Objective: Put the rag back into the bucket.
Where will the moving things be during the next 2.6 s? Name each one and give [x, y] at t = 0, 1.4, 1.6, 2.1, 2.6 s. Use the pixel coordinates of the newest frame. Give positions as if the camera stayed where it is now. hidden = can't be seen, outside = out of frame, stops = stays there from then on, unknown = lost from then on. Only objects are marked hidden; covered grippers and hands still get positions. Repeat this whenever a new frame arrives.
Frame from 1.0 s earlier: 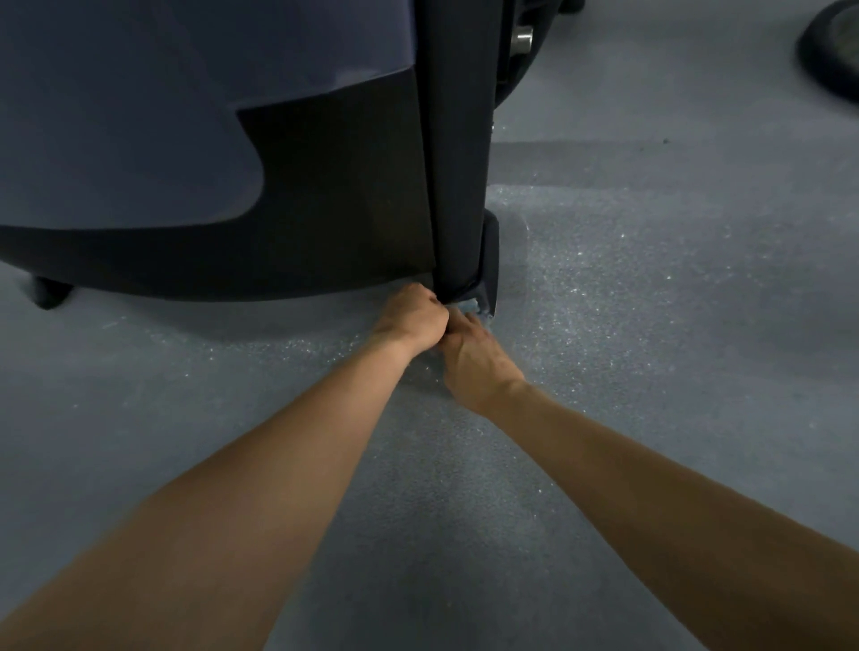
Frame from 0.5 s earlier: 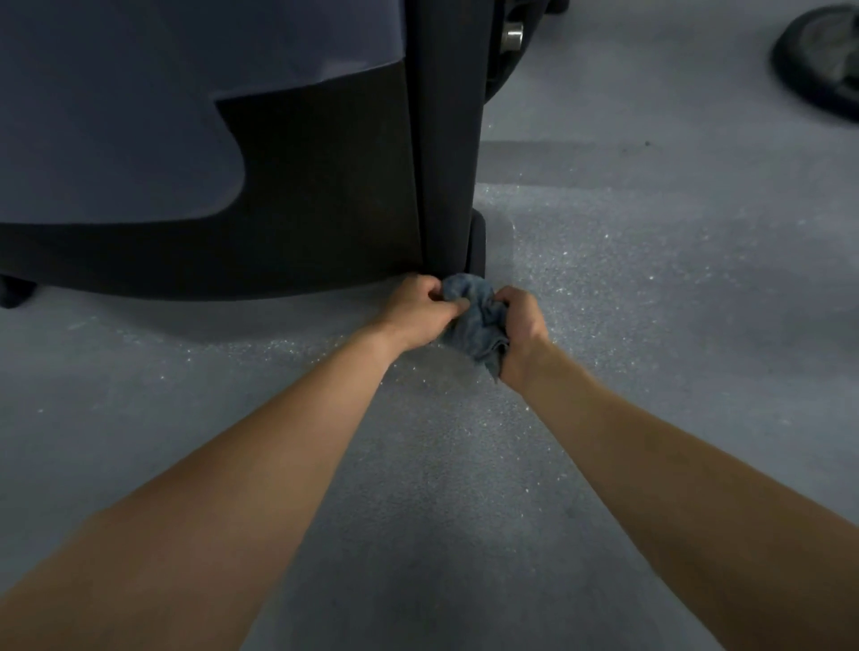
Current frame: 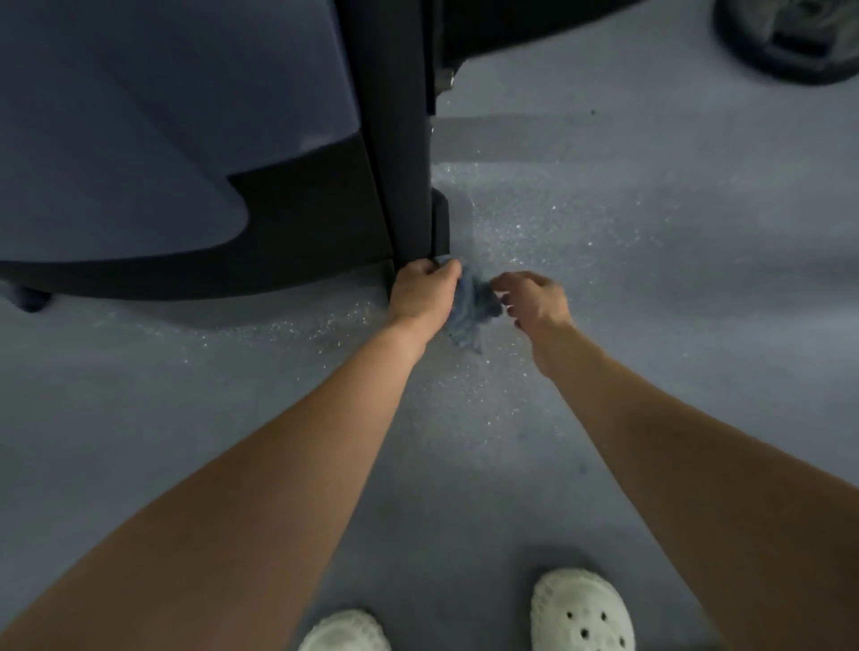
blue-gray rag: [468, 305] hidden hidden hidden outside

